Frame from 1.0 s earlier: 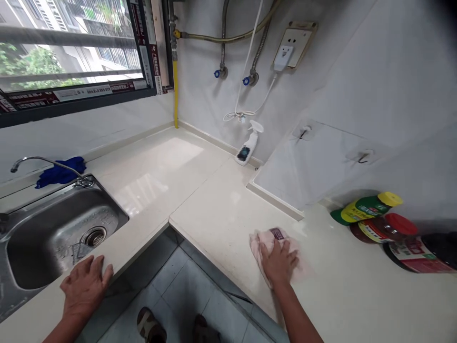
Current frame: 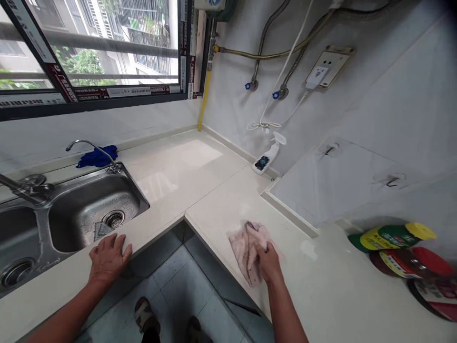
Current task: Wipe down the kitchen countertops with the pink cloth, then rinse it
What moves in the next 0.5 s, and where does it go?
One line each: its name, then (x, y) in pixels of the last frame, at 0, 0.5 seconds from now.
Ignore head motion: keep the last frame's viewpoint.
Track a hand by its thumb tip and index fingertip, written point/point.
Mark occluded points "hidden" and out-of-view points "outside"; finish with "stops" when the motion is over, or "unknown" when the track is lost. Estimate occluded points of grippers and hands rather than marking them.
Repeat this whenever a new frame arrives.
pink cloth: (251, 251) (275, 278)
right hand: (254, 240)/(254, 241) (315, 321)/(321, 324)

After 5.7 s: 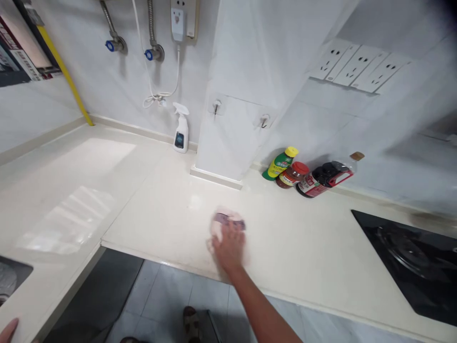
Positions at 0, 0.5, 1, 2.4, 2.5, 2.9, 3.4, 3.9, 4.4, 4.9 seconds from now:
pink cloth: (228, 230) (249, 236) (267, 278) (161, 253) (149, 250) (113, 245) (183, 217) (170, 188) (118, 226) (157, 173)
right hand: (215, 238)/(222, 225) (247, 246)/(247, 234) (253, 290)/(262, 276) unknown

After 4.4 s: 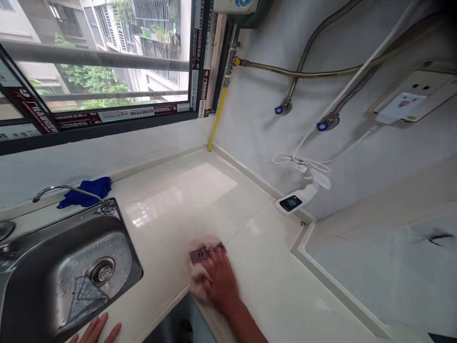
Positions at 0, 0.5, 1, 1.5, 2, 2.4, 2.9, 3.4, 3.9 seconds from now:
pink cloth: (207, 264) (254, 221) (143, 287) (231, 235) (177, 303) (163, 311) outside outside (190, 282)
right hand: (206, 281)/(202, 264) (243, 217)/(253, 213) (143, 301)/(133, 284) (224, 238)/(228, 230) (193, 315)/(175, 307) (172, 320)/(156, 311) outside outside (200, 293)/(189, 274)

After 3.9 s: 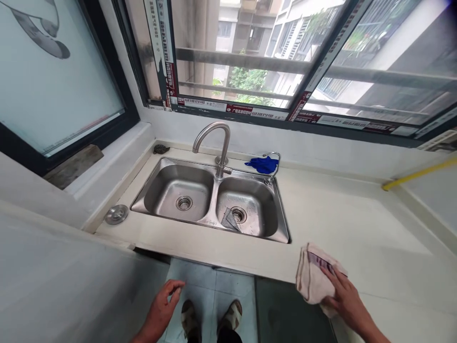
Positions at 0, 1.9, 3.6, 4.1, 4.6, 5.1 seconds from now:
pink cloth: (318, 274) (154, 242) (280, 173) (307, 212) (269, 256) (167, 232)
right hand: (328, 292)/(321, 269) (160, 250)/(154, 245) (278, 177)/(276, 172) (303, 217)/(306, 210) (277, 279)/(267, 264) (186, 262)/(177, 249)

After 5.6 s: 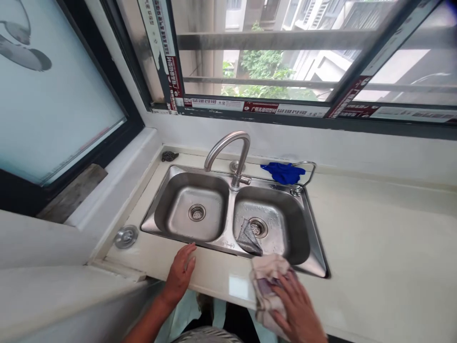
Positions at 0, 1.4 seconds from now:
pink cloth: (273, 289) (309, 294)
left hand: (193, 259)/(196, 249) (226, 260)/(225, 251)
right hand: (270, 308)/(268, 288) (322, 331)/(304, 292)

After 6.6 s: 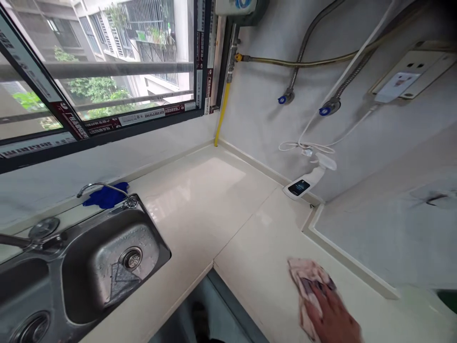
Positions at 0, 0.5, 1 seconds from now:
pink cloth: (313, 291) (235, 238) (180, 266)
right hand: (308, 297)/(314, 280) (229, 241)/(231, 230) (174, 276)/(166, 265)

